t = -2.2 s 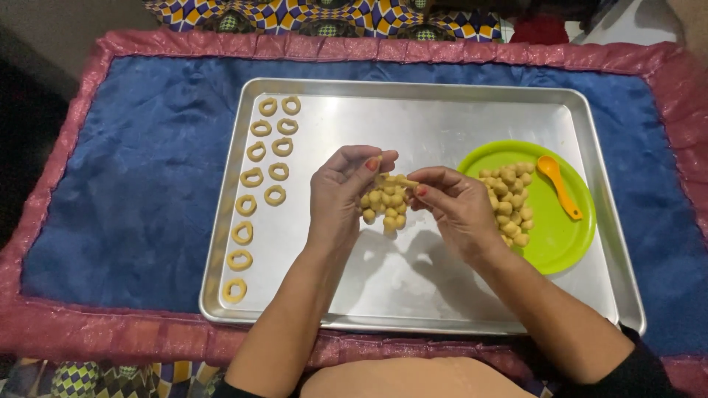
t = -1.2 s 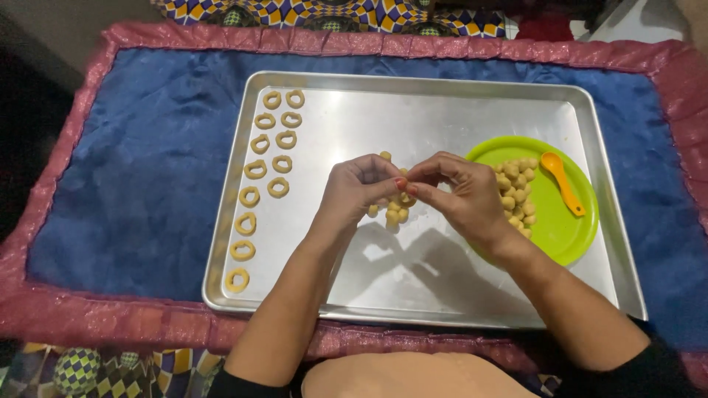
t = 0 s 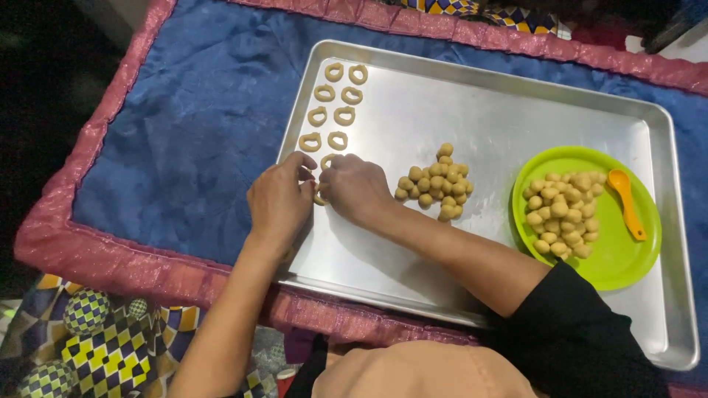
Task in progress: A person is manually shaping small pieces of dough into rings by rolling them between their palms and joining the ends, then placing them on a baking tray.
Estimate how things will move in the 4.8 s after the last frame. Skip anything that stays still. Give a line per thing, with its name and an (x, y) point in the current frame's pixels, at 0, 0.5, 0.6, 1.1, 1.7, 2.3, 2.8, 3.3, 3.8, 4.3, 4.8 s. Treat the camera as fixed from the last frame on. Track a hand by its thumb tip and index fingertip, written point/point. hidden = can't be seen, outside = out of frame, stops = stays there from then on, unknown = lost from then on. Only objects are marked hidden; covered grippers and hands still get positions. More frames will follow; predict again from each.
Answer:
small yellow dough piece: hidden hidden hidden hidden (473, 168) (478, 179) (450, 190) (451, 190) (464, 178) (468, 184) (458, 185)
left hand: (311, 185)/(313, 170) (311, 171)/(313, 161) (310, 168)/(312, 157) (421, 147)/(420, 136) (434, 113)/(477, 94) (430, 132)/(491, 95) (404, 128)/(469, 94) (405, 127)/(482, 95) (408, 128)/(495, 104) (405, 128)/(492, 109) (405, 129)/(497, 112)
right hand: (328, 194)/(325, 186) (343, 190)/(337, 181) (383, 178)/(382, 175) (427, 184)/(425, 180) (461, 246)/(470, 162) (449, 254)/(466, 163) (430, 279)/(441, 191) (430, 283)/(440, 198) (445, 262)/(463, 171) (442, 248)/(473, 156) (449, 275)/(454, 177)

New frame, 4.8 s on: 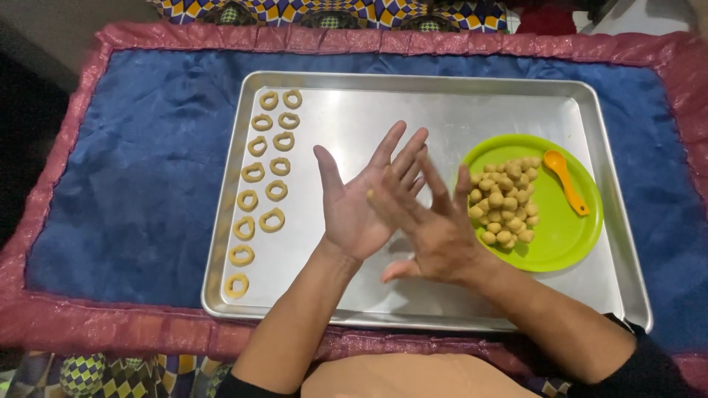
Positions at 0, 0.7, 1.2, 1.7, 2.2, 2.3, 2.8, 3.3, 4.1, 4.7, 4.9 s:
small yellow dough piece: (374, 198) (371, 203) (378, 201) (378, 201) (360, 213) (372, 195) (392, 206) (393, 206) (383, 182) (412, 186) (414, 190)
left hand: (307, 154)/(402, 122) (311, 151)/(405, 121) (314, 152)/(406, 126) (314, 151)/(409, 126) (309, 154)/(409, 125) (309, 153)/(408, 125) (312, 154)/(413, 127) (327, 158)/(427, 133) (372, 147)/(389, 146) (416, 181)/(409, 173) (411, 184)/(412, 176)
right hand: (381, 287)/(372, 190) (378, 289)/(367, 199) (371, 276)/(374, 179) (370, 275)/(371, 180) (368, 304)/(353, 217) (370, 271)/(371, 180) (388, 266)/(390, 164) (396, 239)/(393, 175) (390, 208)/(399, 187) (419, 179)/(420, 166) (419, 179)/(420, 173)

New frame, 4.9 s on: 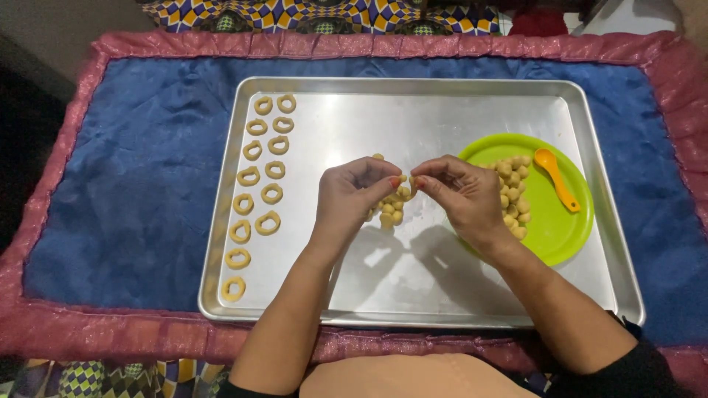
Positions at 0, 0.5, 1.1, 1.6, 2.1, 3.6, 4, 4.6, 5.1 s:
small yellow dough piece: (406, 189) (341, 203) (258, 257) (260, 255) hidden (266, 254) stops
left hand: (404, 184)/(404, 177) (336, 201)/(333, 186) (245, 256)/(245, 241) (241, 246)/(242, 237) (290, 181)/(285, 172) (289, 160)/(369, 114) stops
right hand: (412, 179)/(412, 173) (345, 195)/(344, 187) (262, 245)/(268, 242) (273, 242)/(274, 240) (380, 177)/(373, 178) (365, 281)/(360, 195) (360, 288)/(352, 204) (357, 268)/(353, 185) (360, 288)/(348, 202)

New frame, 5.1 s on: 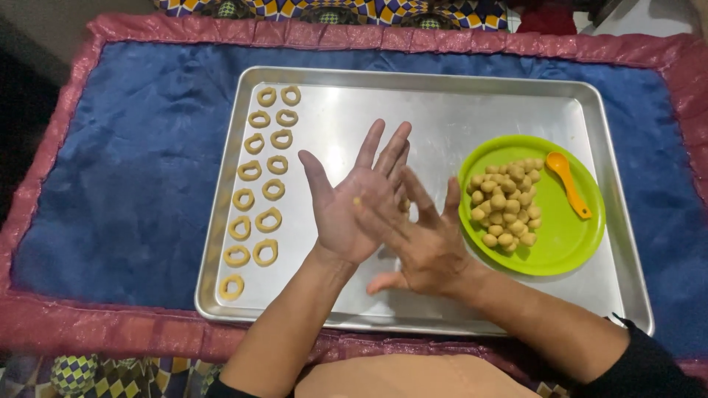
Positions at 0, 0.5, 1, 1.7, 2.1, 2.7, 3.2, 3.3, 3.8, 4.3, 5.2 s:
small yellow dough piece: (358, 202) (357, 217) (373, 201) (372, 200) (369, 198) (364, 208) (360, 216) (359, 210) (355, 217) (373, 209) (404, 196)
left hand: (292, 156)/(382, 114) (308, 155)/(393, 123) (310, 159)/(397, 125) (313, 158)/(399, 127) (313, 159)/(398, 128) (314, 157)/(398, 128) (314, 159)/(401, 129) (313, 157)/(400, 127) (314, 157)/(406, 127) (313, 157)/(410, 129) (393, 165)/(418, 178)
right hand: (365, 295)/(355, 205) (361, 312)/(352, 230) (362, 280)/(370, 192) (375, 293)/(371, 201) (367, 284)/(367, 194) (363, 288)/(363, 203) (368, 306)/(357, 219) (365, 295)/(358, 210) (365, 310)/(353, 223) (362, 291)/(359, 202) (416, 168)/(415, 164)

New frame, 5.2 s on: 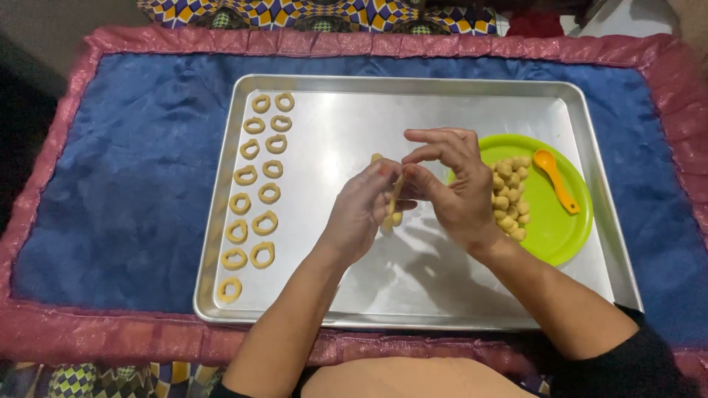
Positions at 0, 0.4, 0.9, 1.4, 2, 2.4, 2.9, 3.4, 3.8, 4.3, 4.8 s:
small yellow dough piece: (395, 193) (384, 178) (394, 167) (399, 178) (376, 177) (283, 260) (257, 286) stops
small yellow dough piece: hidden hidden hidden hidden hidden hidden hidden hidden hidden (364, 179) (354, 189)
left hand: (384, 165)/(408, 177) (390, 160)/(395, 164) (375, 158)/(367, 152) (396, 174)/(393, 163) (373, 175)/(369, 162) (273, 266)/(270, 248) (247, 292)/(242, 274) (215, 284)/(219, 266) (288, 202)/(277, 183) (324, 143)/(345, 127) (277, 156)/(352, 119)
right hand: (406, 167)/(405, 163) (377, 198)/(382, 184) (415, 173)/(413, 157) (408, 172)/(413, 156) (374, 172)/(377, 163) (283, 254)/(283, 247) (259, 276)/(262, 276) (293, 225)/(293, 230) (346, 208)/(338, 204) (363, 177)/(360, 165) (345, 272)/(345, 182)

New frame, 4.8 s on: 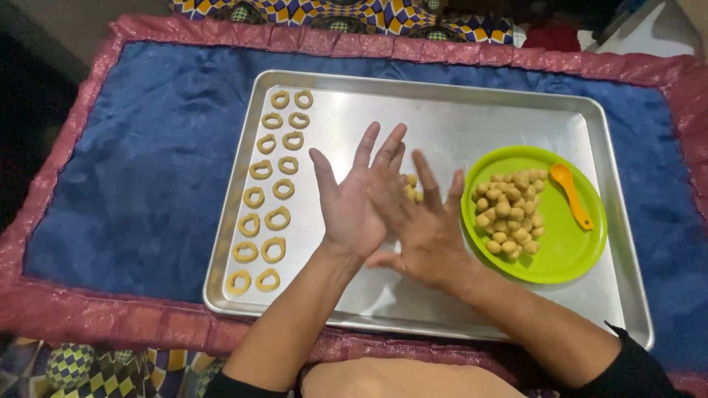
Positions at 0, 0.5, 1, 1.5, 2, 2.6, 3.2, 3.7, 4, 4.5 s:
small yellow dough piece: (375, 190) (363, 200) (351, 210) (354, 206) (372, 182) (372, 190) (365, 190) (353, 209) (352, 205) hidden
left hand: (303, 152)/(377, 119) (299, 149)/(376, 114) (294, 153)/(376, 115) (296, 153)/(380, 116) (297, 151)/(379, 120) (300, 150)/(386, 120) (300, 150)/(388, 121) stops
right hand: (361, 273)/(366, 182) (359, 291)/(355, 200) (359, 305)/(348, 220) (358, 297)/(350, 214) (361, 252)/(374, 165) (361, 264)/(370, 173) (360, 264)/(366, 177) (363, 304)/(349, 215) (357, 299)/(348, 215) (361, 277)/(363, 183)

